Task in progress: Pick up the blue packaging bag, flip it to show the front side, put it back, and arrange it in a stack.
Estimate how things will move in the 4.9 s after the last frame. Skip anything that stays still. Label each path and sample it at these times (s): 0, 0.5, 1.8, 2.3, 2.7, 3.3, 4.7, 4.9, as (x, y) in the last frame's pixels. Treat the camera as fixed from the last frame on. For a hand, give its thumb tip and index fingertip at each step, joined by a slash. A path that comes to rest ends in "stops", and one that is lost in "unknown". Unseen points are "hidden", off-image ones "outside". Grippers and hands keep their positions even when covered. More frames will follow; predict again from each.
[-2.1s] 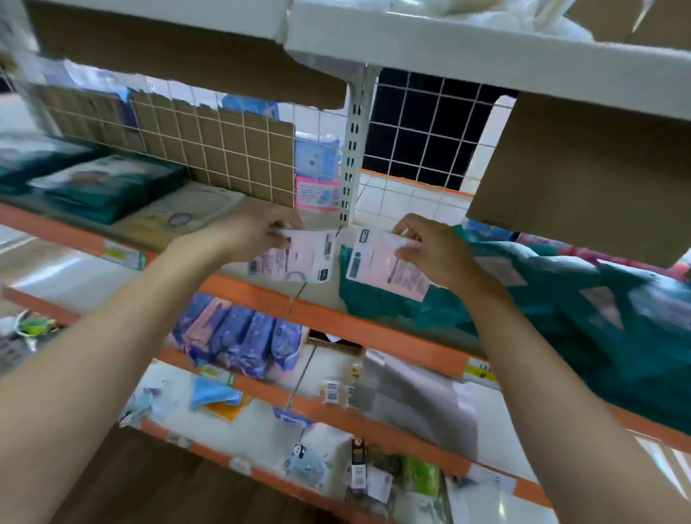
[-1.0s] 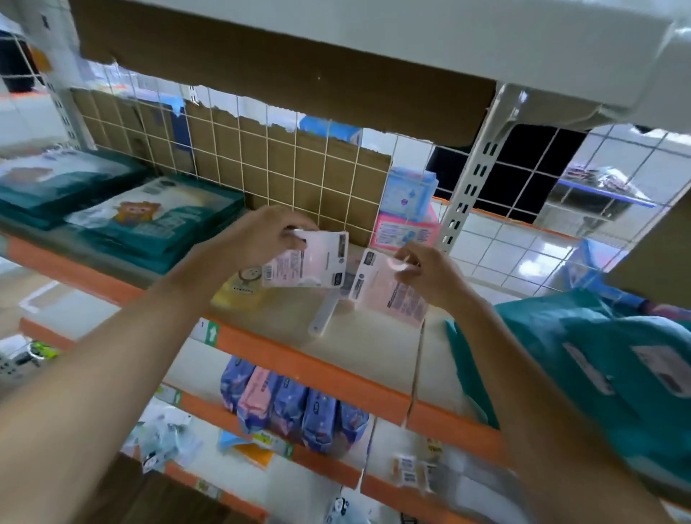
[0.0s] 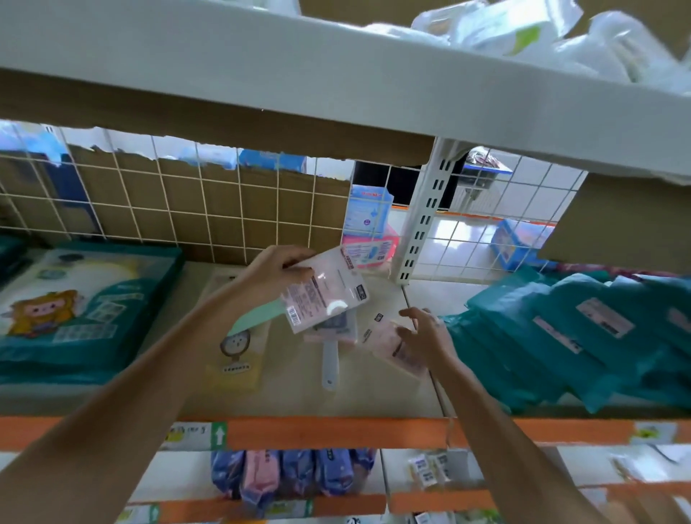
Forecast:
green packaged hand mirror: (321, 290) (357, 283) (379, 289) (347, 297) (338, 309) (337, 313) (351, 327) (351, 327)
cream-yellow packaged hand mirror: (393, 345) (417, 349) (417, 349) (417, 349) (417, 349) (417, 349) (387, 299) (378, 298)
left hand: (308, 271)/(320, 265) (343, 275)/(338, 247) (339, 290)/(350, 288) (316, 307)/(315, 289) (307, 315)/(303, 304) (319, 308)/(308, 287) (373, 295)/(356, 271) (363, 295)/(354, 291)
right hand: (398, 325)/(399, 311) (371, 292)/(374, 288) (388, 283)/(388, 274) (355, 328)/(357, 305) (345, 331)/(354, 303) (359, 333)/(364, 314) (411, 291)/(368, 297) (405, 290)/(361, 290)

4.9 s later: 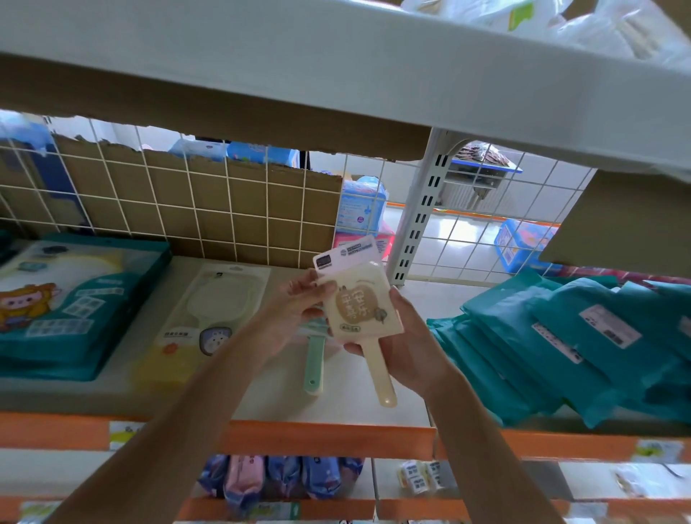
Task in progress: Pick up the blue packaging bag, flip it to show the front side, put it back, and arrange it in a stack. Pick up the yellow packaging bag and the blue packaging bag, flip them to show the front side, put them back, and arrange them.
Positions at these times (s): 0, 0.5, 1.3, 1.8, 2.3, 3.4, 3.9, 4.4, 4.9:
cream-yellow packaged hand mirror: (360, 299) (339, 295) (319, 312) stops
left hand: (345, 295)/(338, 290) (321, 270)/(319, 267) (263, 317)/(261, 284) (265, 314)/(263, 285) (265, 312)/(262, 283) (295, 330)/(297, 303) (301, 345)/(290, 310) (386, 356)/(389, 313) (517, 380)/(514, 331)
right hand: (387, 291)/(344, 290) (344, 362)/(343, 358) (322, 342)/(316, 346) (324, 341)/(323, 348) (320, 340)/(324, 346) (342, 332)/(343, 309) (352, 349)/(360, 315) (425, 377)/(442, 332) (550, 402)/(563, 355)

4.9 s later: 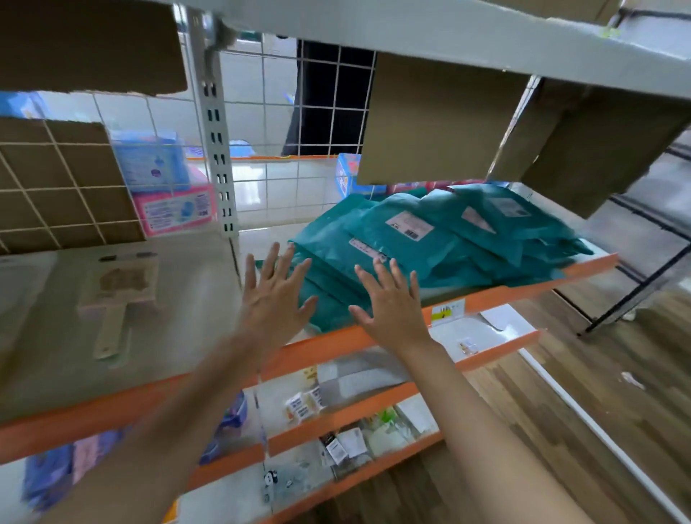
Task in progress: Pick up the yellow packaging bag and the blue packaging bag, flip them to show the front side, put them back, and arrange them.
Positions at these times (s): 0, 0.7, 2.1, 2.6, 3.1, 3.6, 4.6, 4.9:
teal cartoon bag with orange-rimmed mirror: (404, 238) (404, 238) (393, 242) (392, 237) (400, 225) (385, 191) (292, 260) (217, 332)
teal cartoon bag with grey-rimmed mirror: (505, 212) (505, 212) (495, 216) (488, 219) (488, 217) (505, 191) (413, 215) (387, 235)
left hand: (317, 289)/(310, 247) (403, 246)/(395, 213) (406, 223)/(381, 204) (394, 205)/(379, 192) (391, 178)/(391, 175) (377, 149)/(373, 143) (264, 212)/(261, 187) (167, 258)/(166, 222)
right hand: (350, 300)/(357, 257) (436, 259)/(442, 229) (493, 205)/(495, 189) (504, 206)/(519, 196) (511, 204)/(512, 180) (525, 164)/(523, 151) (414, 190)/(400, 162) (377, 204)/(354, 173)

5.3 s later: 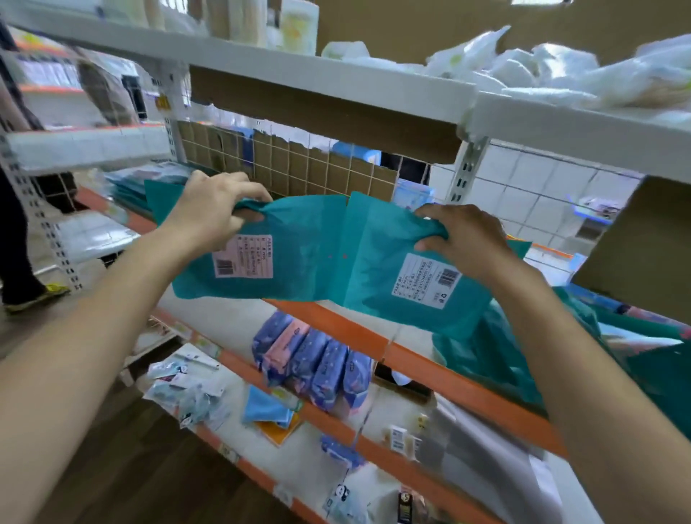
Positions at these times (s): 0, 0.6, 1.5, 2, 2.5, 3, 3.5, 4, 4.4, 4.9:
teal cartoon bag with orange-rimmed mirror: (248, 244) (160, 207) (131, 135) (114, 133) (152, 171) (138, 167) stops
teal cartoon bag with grey-rimmed mirror: (421, 267) (315, 230) (244, 172) (202, 164) (197, 170) (207, 171) (208, 180) (192, 160) (193, 156) (217, 145)
left hand: (254, 207)/(267, 194) (175, 175)/(185, 163) (150, 115)/(158, 109) (132, 106)/(142, 104) (149, 152)/(153, 156) (156, 144)/(167, 124) (170, 165)/(165, 152) (175, 136)/(186, 136) (177, 124)/(191, 127) (185, 145)/(184, 130)
right hand: (415, 240)/(409, 210) (305, 198)/(304, 181) (233, 143)/(237, 128) (191, 135)/(204, 126) (189, 141)/(200, 134) (205, 138)/(215, 134) (223, 154)/(234, 160) (162, 127)/(184, 129) (196, 158)/(204, 147) (213, 160)/(222, 154)

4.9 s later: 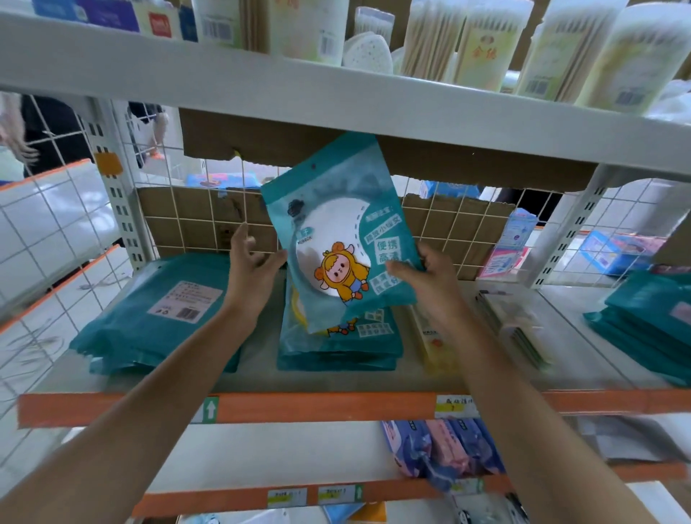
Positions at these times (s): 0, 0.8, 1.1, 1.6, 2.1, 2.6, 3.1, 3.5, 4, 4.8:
teal cartoon bag with orange-rimmed mirror: (171, 308) (171, 308) (171, 308) (171, 308) (171, 308) (171, 308) (171, 308) (160, 309) (154, 260) (182, 225)
teal cartoon bag with grey-rimmed mirror: (340, 232) (341, 295) (336, 300) (337, 302) (340, 301) (331, 304) stops
left hand: (287, 247)/(248, 218) (298, 282)/(294, 265) (301, 288)/(291, 274) (309, 298)/(288, 274) (311, 286)/(301, 252) (285, 318)/(279, 272) (189, 306)/(186, 264) (144, 301)/(151, 267) (141, 283)/(154, 238) (119, 183)/(119, 185)
right hand: (385, 264)/(386, 250) (375, 315)/(379, 311) (371, 313)/(373, 312) (375, 315)/(377, 313) (395, 302)/(406, 285) (344, 336)/(349, 287) (219, 363)/(226, 302) (187, 360)/(184, 328) (202, 244)/(215, 254) (233, 233)/(263, 206)

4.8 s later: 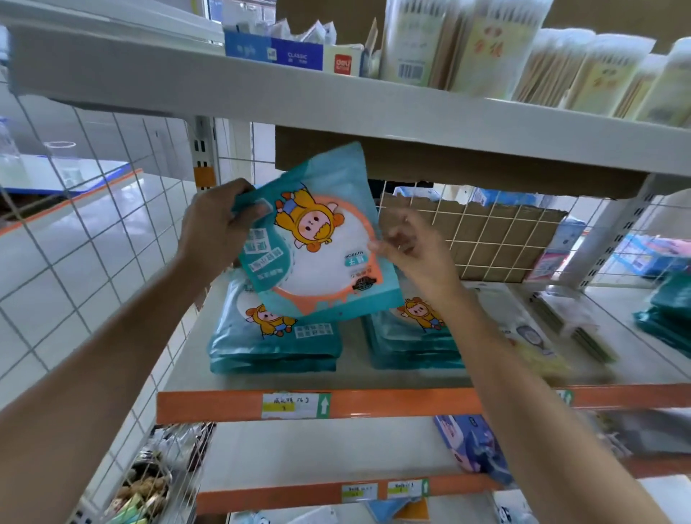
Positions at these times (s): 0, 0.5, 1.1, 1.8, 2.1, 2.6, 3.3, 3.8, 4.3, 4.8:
teal cartoon bag with orange-rimmed mirror: (316, 236) (325, 254) (331, 297) (288, 278) (284, 290) (279, 298) (278, 303) (278, 302) (284, 305) (284, 305)
left hand: (264, 198)/(257, 200) (263, 229)/(260, 203) (322, 246)/(330, 243) (244, 254)/(239, 248) (239, 276)/(239, 271) (243, 281)/(238, 277) (248, 291)/(241, 270) (288, 358)/(295, 299) (307, 335)/(313, 286) (448, 330)/(440, 285)
right hand: (365, 243)/(380, 217) (384, 251)/(384, 254) (366, 241)/(368, 237) (331, 309)/(334, 283) (325, 331)/(332, 300) (322, 331)/(334, 301) (324, 335)/(338, 297) (330, 322)/(342, 295) (370, 315)/(378, 278) (502, 340)/(509, 299)

